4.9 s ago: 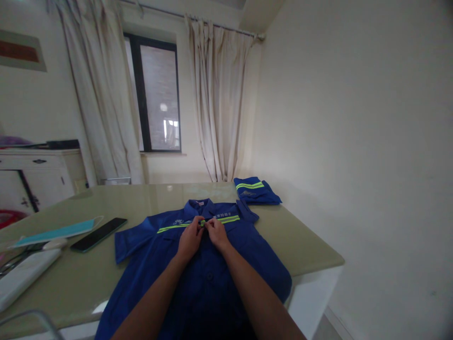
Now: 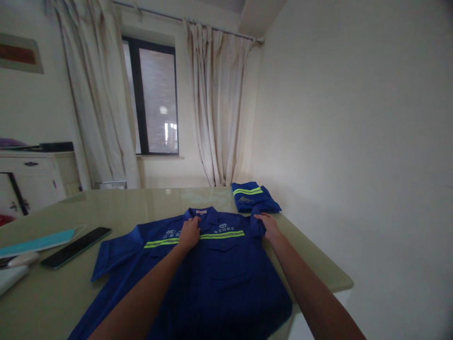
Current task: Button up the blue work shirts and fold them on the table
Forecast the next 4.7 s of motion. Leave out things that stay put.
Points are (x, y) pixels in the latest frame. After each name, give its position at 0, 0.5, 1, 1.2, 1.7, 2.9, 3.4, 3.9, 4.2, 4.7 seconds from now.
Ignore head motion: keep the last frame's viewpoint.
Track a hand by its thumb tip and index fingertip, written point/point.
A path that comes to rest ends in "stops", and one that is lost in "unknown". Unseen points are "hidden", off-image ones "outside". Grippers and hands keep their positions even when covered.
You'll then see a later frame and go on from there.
blue work shirt with reflective stripes: (195, 274) (193, 276) (197, 274) (195, 274) (194, 278) (193, 255) (198, 263) (192, 247) (197, 227) (194, 258)
right hand: (251, 213)/(256, 210) (225, 238)/(228, 228) (221, 233)/(226, 223) (224, 236)/(229, 227) (227, 228)/(226, 228) (220, 259)/(219, 240) (270, 335)/(250, 283) (262, 224)/(258, 220) (231, 220)/(232, 213) (231, 242)/(234, 242)

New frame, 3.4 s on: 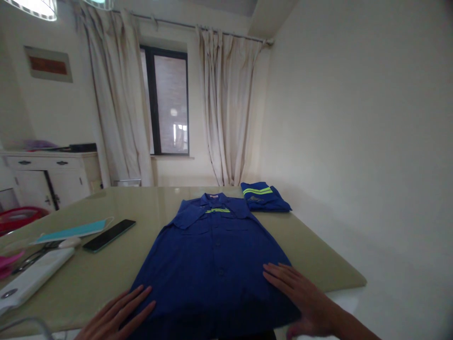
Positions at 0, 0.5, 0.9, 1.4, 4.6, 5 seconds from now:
blue work shirt with reflective stripes: (214, 253) (211, 238) (211, 222) (210, 249) (224, 247) (224, 246)
left hand: (125, 321)/(155, 304) (146, 222)/(146, 221) (169, 224)/(163, 216) (157, 248)/(155, 243) (188, 286)/(210, 262) (232, 278)/(238, 258)
right hand: (282, 321)/(264, 274) (274, 221)/(270, 216) (243, 217)/(244, 210) (244, 237)/(246, 237) (237, 225)/(240, 207) (196, 230)/(197, 221)

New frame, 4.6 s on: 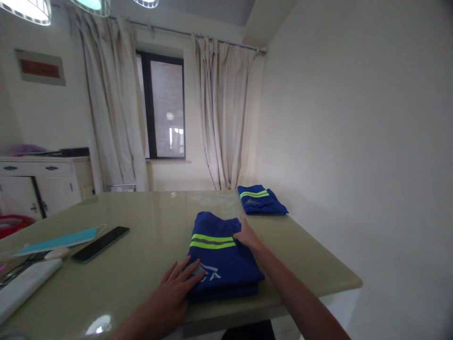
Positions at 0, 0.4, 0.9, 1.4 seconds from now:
left hand: (184, 296)/(207, 270) (230, 285)/(235, 264) (233, 281)/(235, 263) (214, 234)/(209, 226)
right hand: (235, 230)/(237, 211) (192, 236)/(193, 227) (217, 229)/(222, 219) (226, 234)/(232, 221)

